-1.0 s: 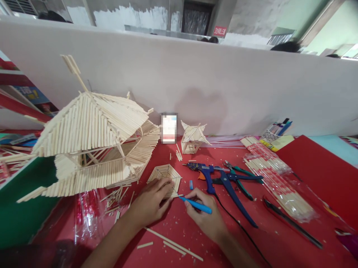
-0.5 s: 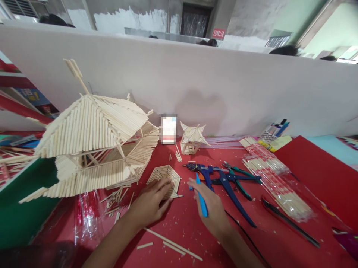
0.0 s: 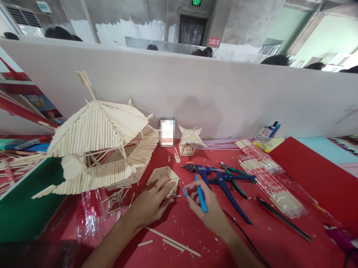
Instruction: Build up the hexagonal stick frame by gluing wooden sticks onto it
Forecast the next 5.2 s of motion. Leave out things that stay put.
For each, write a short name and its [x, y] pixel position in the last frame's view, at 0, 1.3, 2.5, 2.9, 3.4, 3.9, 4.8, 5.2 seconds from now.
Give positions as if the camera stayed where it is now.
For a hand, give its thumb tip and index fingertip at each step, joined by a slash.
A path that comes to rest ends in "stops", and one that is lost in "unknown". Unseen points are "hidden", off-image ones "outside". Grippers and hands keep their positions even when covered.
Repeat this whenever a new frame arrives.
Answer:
blue marker pen: [200, 194] [200, 204] [193, 216] stops
short wooden stick: [175, 197] hidden [175, 196] [171, 200] [166, 198] [162, 192] [160, 190] [165, 193]
dark blue cutting pliers: [228, 186] [228, 186] [228, 186] [228, 186] [228, 186] [238, 190] [190, 197] [186, 198]
left hand: [170, 199]/[178, 187] [179, 198]/[181, 200] [168, 195]/[170, 198] [171, 201]/[175, 198] [170, 196]/[172, 184] [169, 191]/[171, 179] [167, 192]/[173, 178] [168, 197]/[174, 182]
right hand: [188, 197]/[189, 192] [190, 196]/[187, 198] [185, 193]/[182, 196] [179, 190]/[179, 191] [222, 190]/[225, 169] [241, 197]/[235, 182] [195, 199]/[188, 194] [191, 199]/[185, 198]

